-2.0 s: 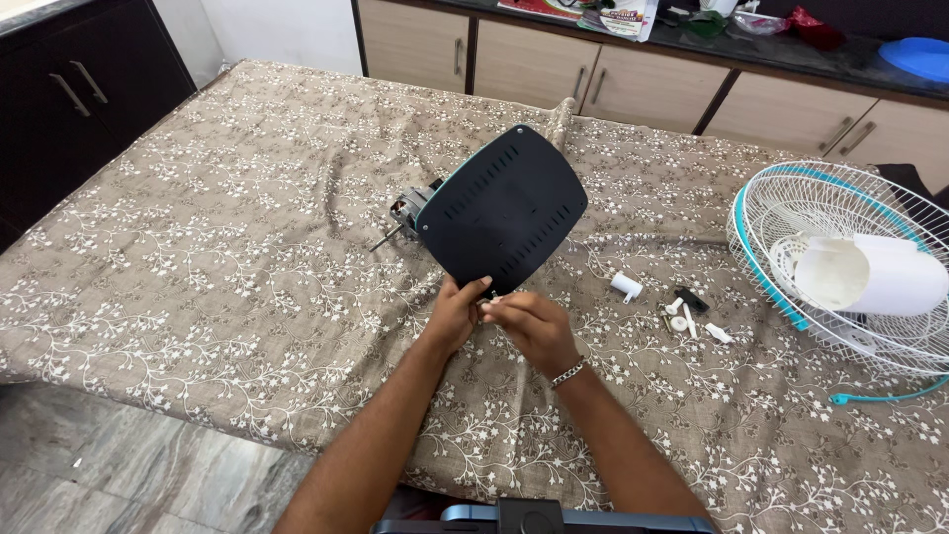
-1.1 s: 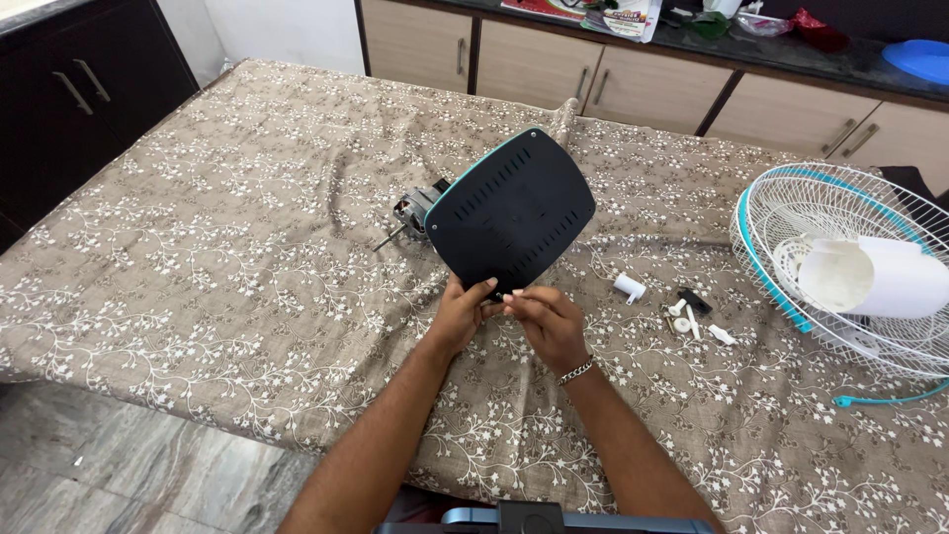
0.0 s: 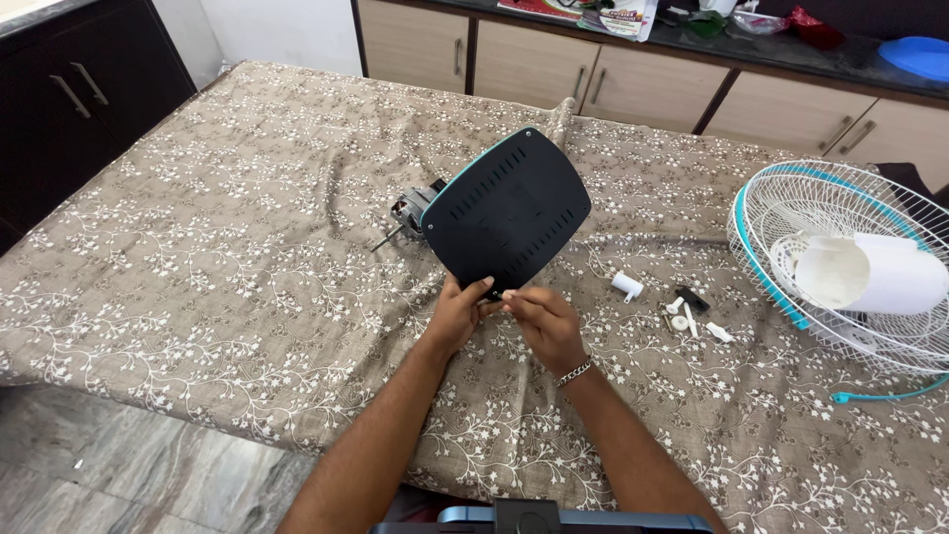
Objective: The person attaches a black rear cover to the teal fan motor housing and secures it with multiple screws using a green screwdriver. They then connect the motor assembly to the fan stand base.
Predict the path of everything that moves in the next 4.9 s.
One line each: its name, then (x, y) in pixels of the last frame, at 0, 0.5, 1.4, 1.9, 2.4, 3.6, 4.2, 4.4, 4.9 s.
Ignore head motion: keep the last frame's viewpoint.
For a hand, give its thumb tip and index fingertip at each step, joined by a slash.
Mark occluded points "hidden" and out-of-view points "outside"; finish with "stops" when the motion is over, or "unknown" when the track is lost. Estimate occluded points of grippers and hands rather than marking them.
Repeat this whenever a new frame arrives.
green screwdriver: (509, 300) (512, 296) (513, 294) (513, 294) (515, 293) (511, 295) (507, 299) (508, 299) (555, 277)
right hand: (509, 308)/(503, 294) (516, 300)/(514, 283) (523, 298)/(522, 282) (520, 302)/(516, 289) (523, 300)/(521, 283) (523, 305)/(508, 287) (504, 313)/(506, 305) (501, 315)/(504, 304) (557, 281)/(565, 259)

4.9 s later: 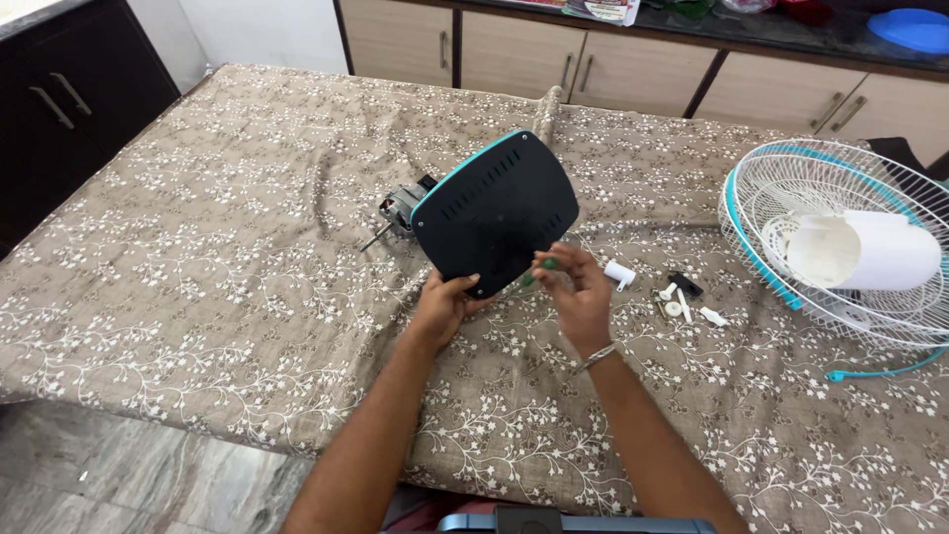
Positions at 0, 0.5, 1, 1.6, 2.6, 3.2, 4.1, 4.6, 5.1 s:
teal fan base with black cover: (495, 214) (498, 243) (482, 243) (490, 242) (483, 223) (458, 225) (464, 222) stops
green screwdriver: (541, 268) (646, 284) (630, 322) (620, 312) (546, 274) (560, 267) stops
small silver screw: hidden hidden hidden hidden (534, 276) (539, 257) (530, 266) stops
left hand: (474, 277)/(466, 255) (448, 276)/(446, 253) (436, 292)/(420, 261) (437, 273)/(430, 256) (448, 254)/(452, 251) (484, 262)/(484, 260) stops
right hand: (543, 272)/(551, 250) (622, 284)/(622, 276) (604, 333)/(618, 330) (607, 317)/(618, 321) (529, 274)/(528, 282) (542, 259)/(538, 256) (537, 271)/(531, 265) stops

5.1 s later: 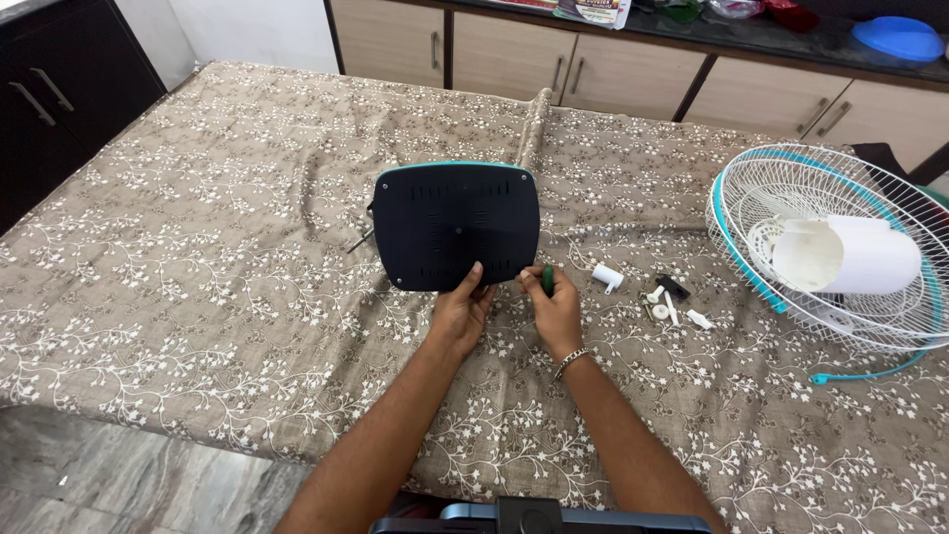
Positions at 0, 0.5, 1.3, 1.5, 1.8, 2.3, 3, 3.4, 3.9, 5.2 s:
right hand: (526, 274)/(523, 272) (533, 269)/(531, 260) (543, 277)/(545, 259) (541, 283)/(543, 273) (543, 280)/(545, 267) (542, 278)/(542, 269) (530, 293)/(534, 266) (524, 298)/(527, 281) (532, 298)/(531, 278) (539, 292)/(538, 275)

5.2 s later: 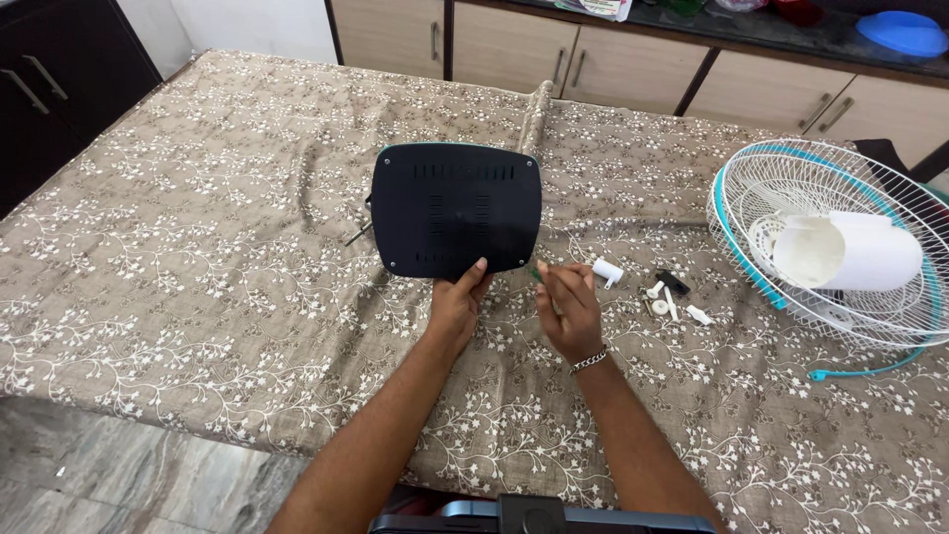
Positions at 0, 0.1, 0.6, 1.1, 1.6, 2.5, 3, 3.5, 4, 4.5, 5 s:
right hand: (539, 286)/(539, 268) (535, 287)/(533, 272) (534, 284)/(535, 267) (540, 279)/(540, 261) (534, 286)/(531, 273) (530, 284)/(525, 267) (521, 284)/(533, 276) (533, 288)/(528, 275) (526, 285)/(533, 272) (520, 291)/(530, 280) (541, 282)/(545, 273)

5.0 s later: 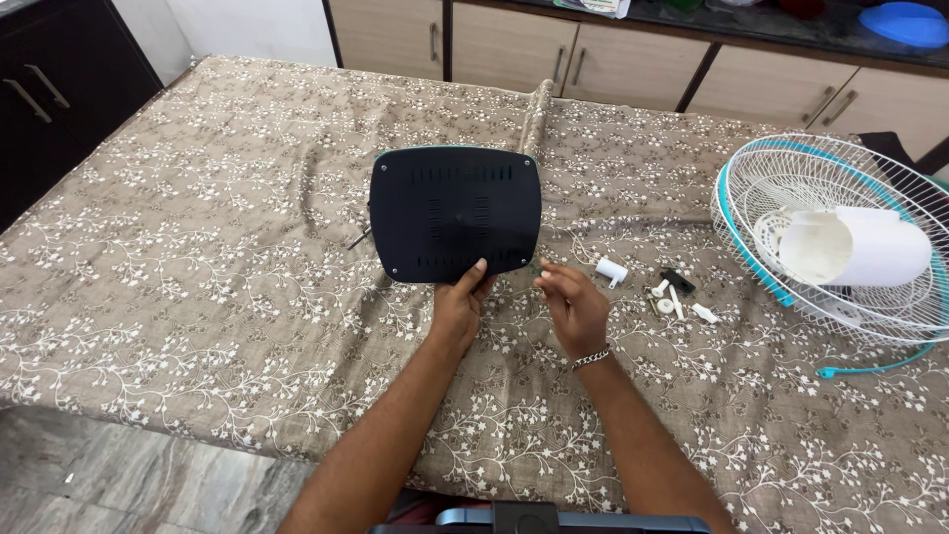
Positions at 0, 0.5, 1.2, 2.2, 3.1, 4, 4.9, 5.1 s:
left hand: (483, 263)/(461, 247) (484, 263)/(463, 249) (481, 263)/(468, 251) (487, 266)/(471, 252) (490, 268)/(478, 257) (487, 268)/(479, 256) (477, 261)/(466, 249) (479, 263)/(467, 250)
right hand: (544, 284)/(548, 275) (550, 280)/(551, 269) (548, 289)/(561, 287) (544, 275)/(550, 285) (538, 275)/(543, 291) (535, 283)/(547, 286) (543, 270)/(541, 280) (555, 251)/(555, 273)

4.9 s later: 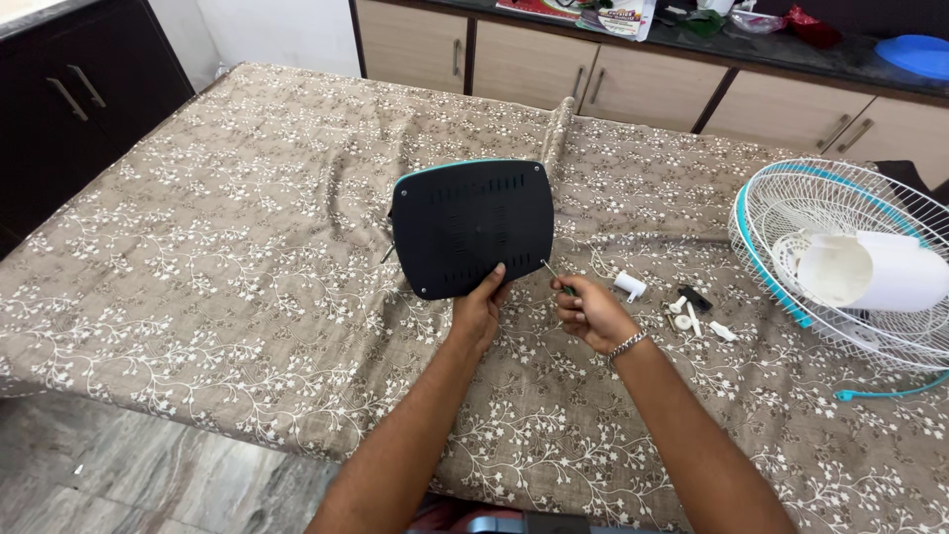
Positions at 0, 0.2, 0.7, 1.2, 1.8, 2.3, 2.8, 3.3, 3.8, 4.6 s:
teal fan base with black cover: (473, 228) (473, 227) (489, 228) (499, 232) (510, 240) (493, 271) (496, 273) (497, 273) (488, 278) (372, 300)
green screwdriver: (565, 286) (580, 281) (598, 269) (609, 265) (608, 275) (594, 285) (617, 287) (626, 316) stops
small silver screw: (543, 261) (545, 260) (551, 269) (557, 277) (559, 301) (553, 312) (553, 318) (556, 317) (549, 330) (377, 386)
left hand: (502, 269)/(490, 257) (504, 271)/(492, 257) (515, 277)/(507, 262) (523, 285)/(513, 267) (483, 271)/(481, 256) (419, 258)/(418, 239) (419, 248)/(427, 239) (387, 247)/(379, 243) (394, 246)/(407, 244) (289, 213)/(320, 237)
right hand: (566, 281)/(564, 290) (579, 262)/(579, 284) (564, 268)/(581, 277) (576, 260)/(592, 267) (561, 278)/(576, 263) (552, 295)/(571, 287) (602, 298)/(604, 281) (577, 291)/(590, 273) (533, 293)/(557, 261) (443, 383)/(434, 335)

